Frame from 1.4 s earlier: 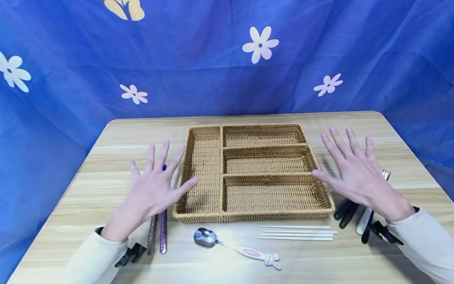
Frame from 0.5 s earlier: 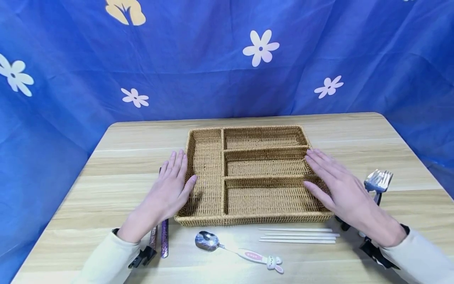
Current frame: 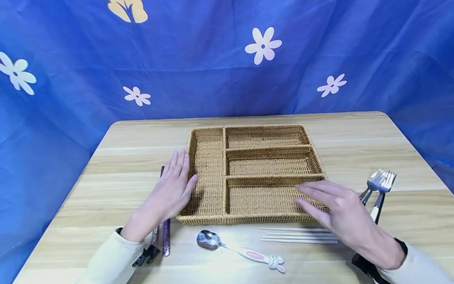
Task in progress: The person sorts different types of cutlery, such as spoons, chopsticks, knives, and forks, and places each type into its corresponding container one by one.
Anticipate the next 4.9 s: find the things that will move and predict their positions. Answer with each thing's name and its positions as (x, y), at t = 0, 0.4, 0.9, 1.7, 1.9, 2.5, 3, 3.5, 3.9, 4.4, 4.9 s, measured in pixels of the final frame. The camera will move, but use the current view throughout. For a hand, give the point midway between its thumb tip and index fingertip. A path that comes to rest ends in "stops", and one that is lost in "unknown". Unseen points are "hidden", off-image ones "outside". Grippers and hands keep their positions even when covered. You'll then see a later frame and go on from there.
spoon with white bunny handle: (240, 252) (240, 252) (240, 252) (240, 251) (240, 252) (239, 251) (240, 250) (243, 250) (247, 237) (254, 218) (263, 192)
right hand: (286, 196) (275, 217) (259, 243) (247, 255) (247, 257) (245, 258) (242, 253) (241, 249) (247, 234) (262, 215) (273, 192)

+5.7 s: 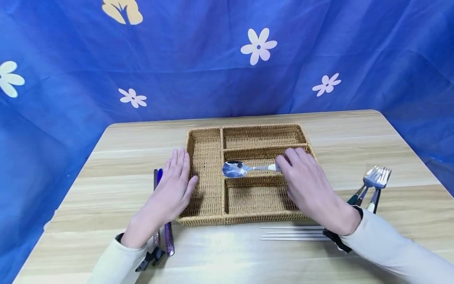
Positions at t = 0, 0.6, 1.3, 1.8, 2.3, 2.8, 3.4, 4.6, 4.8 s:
spoon with white bunny handle: (268, 168) (269, 159) (267, 152) (264, 145) (266, 131) (274, 129) (267, 136) (267, 144) (267, 144)
right hand: (280, 172) (278, 162) (275, 154) (274, 148) (271, 137) (277, 131) (267, 134) (273, 135) (284, 131)

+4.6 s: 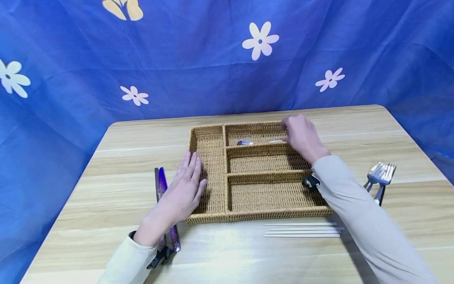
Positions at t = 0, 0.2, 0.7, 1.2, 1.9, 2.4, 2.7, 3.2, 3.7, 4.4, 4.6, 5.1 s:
white-handled fork: (379, 196) (379, 196) (379, 196) (379, 196) (372, 187) (374, 189) (376, 190) (377, 191) (381, 180) (374, 170) (368, 167) (367, 164)
right hand: (276, 132) (287, 128) (321, 128) (361, 163) (372, 207) (370, 209) (370, 214) (369, 213) (378, 203) (373, 194) (367, 192) (364, 189)

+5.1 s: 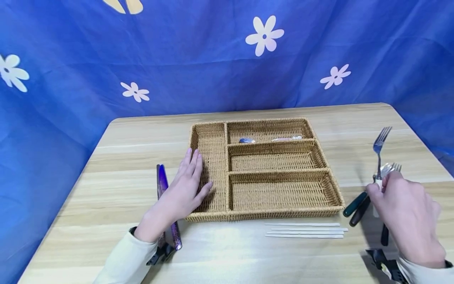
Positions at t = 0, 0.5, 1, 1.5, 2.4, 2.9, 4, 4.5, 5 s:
white-handled fork: (379, 173) (362, 160) (327, 155) (294, 151) (281, 158) (282, 145) (273, 159) (269, 157) (270, 156)
right hand: (368, 190) (356, 171) (322, 159) (295, 157) (276, 159) (284, 144) (273, 155) (268, 153) (273, 153)

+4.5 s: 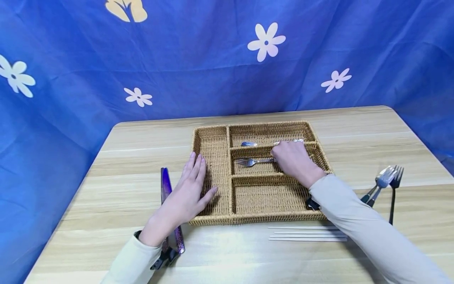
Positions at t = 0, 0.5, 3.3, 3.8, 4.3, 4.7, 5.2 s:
all-black fork: (392, 205) (392, 205) hidden (333, 148) (281, 151) (276, 160) (272, 165)

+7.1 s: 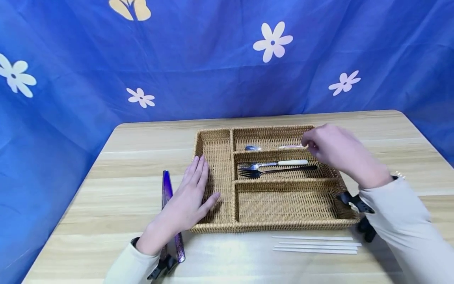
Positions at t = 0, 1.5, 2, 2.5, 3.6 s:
fork with dark brown handle: hidden hidden hidden (412, 204) (375, 177)

